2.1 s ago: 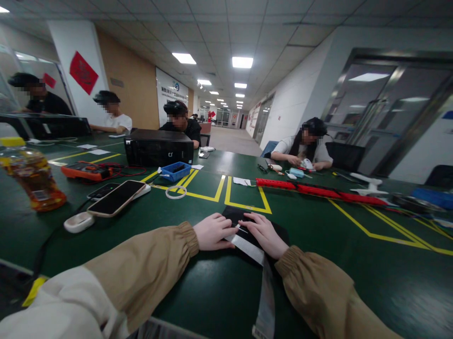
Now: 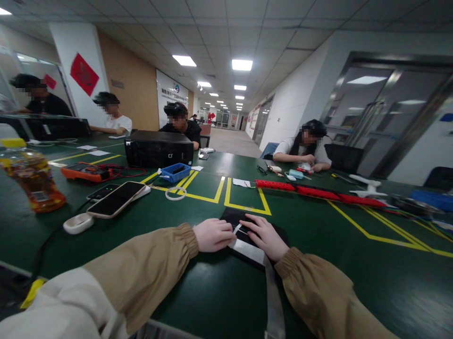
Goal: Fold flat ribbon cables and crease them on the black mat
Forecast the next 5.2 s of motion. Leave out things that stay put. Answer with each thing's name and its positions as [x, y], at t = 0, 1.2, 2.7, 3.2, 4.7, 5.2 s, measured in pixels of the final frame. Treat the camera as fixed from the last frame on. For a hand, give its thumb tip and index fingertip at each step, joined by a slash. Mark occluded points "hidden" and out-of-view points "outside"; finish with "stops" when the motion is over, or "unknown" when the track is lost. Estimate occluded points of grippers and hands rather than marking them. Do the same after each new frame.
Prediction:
white flat ribbon cable: [256, 255] [251, 259] [250, 263] [250, 263] hidden hidden
left hand: [232, 241]/[235, 240] [229, 237]/[228, 227] [235, 255]/[228, 253] [235, 255]/[224, 253] [239, 265]/[229, 259] [239, 264]/[229, 258]
right hand: [250, 231]/[240, 222] [255, 223]/[256, 222] stops

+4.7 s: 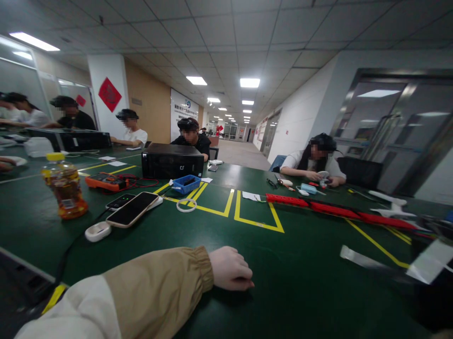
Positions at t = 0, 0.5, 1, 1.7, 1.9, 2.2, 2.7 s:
left hand: [252, 287]/[240, 279] [251, 286]/[240, 278] [250, 283]/[241, 276] [241, 262]/[240, 261] stops

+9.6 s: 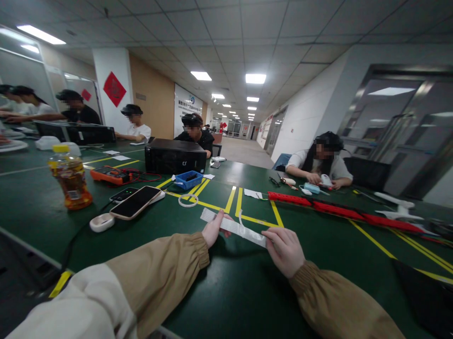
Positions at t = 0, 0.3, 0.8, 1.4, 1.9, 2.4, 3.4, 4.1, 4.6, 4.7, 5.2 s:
white flat ribbon cable: [256, 238] [257, 235] [263, 223] [270, 229] [263, 230] [258, 229] [262, 236] [259, 243] [260, 247] stops
black mat: [428, 298] [428, 298] [428, 298] [428, 298] [428, 298] [428, 298] [428, 298] [428, 298] [428, 298] outside outside
left hand: [226, 208]/[234, 226] [223, 205]/[231, 224] [224, 206]/[229, 226] [208, 196]/[223, 216] [226, 217]/[222, 220] [223, 213]/[217, 217] [229, 236]/[240, 221] [231, 242]/[240, 231] stops
right hand: [270, 239]/[263, 235] [257, 253]/[252, 253] [279, 231]/[283, 215] [287, 233]/[283, 244] [280, 236]/[277, 244] [279, 240]/[268, 235] [270, 240]/[271, 245] [271, 241]/[269, 236] [363, 266]/[397, 280] [378, 274]/[416, 295] [406, 285]/outside

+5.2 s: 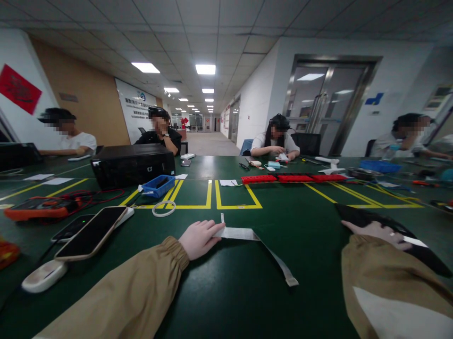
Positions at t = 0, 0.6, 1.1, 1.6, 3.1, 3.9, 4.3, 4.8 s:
black mat: [386, 231] [374, 222] [331, 190] [252, 203] [241, 225] [240, 230] stops
right hand: [345, 219]/[373, 224] [343, 217]/[366, 218] [306, 203]/[321, 193] [255, 228]/[252, 204] [239, 240]/[231, 224] [228, 221]/[224, 218] [231, 222]/[222, 215] [231, 222]/[223, 219]

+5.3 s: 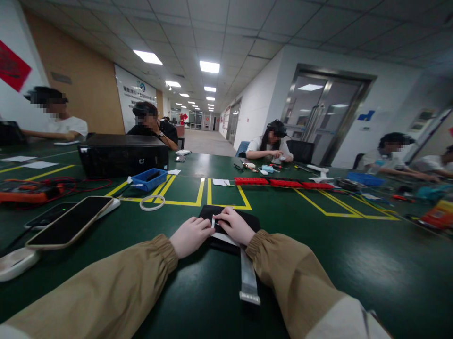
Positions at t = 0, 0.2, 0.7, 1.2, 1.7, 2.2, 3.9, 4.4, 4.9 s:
white flat ribbon cable: [229, 240] [231, 241] [231, 241] [234, 241] [234, 241] [235, 240] hidden [314, 226] [314, 226]
black mat: [229, 229] [229, 229] [229, 229] [227, 227] [226, 227] [224, 226] hidden [310, 227] [310, 227]
left hand: [210, 233]/[214, 233] [213, 238]/[214, 234] [212, 238]/[213, 236] [211, 238]/[213, 237] [213, 245]/[213, 246] [212, 251]/[214, 251] [214, 251]/[218, 246] [214, 251]/[218, 246] [213, 247]/[219, 241]
right hand: [220, 221]/[213, 218] [220, 221]/[213, 216] [221, 221]/[214, 218] [229, 216]/[229, 213] stops

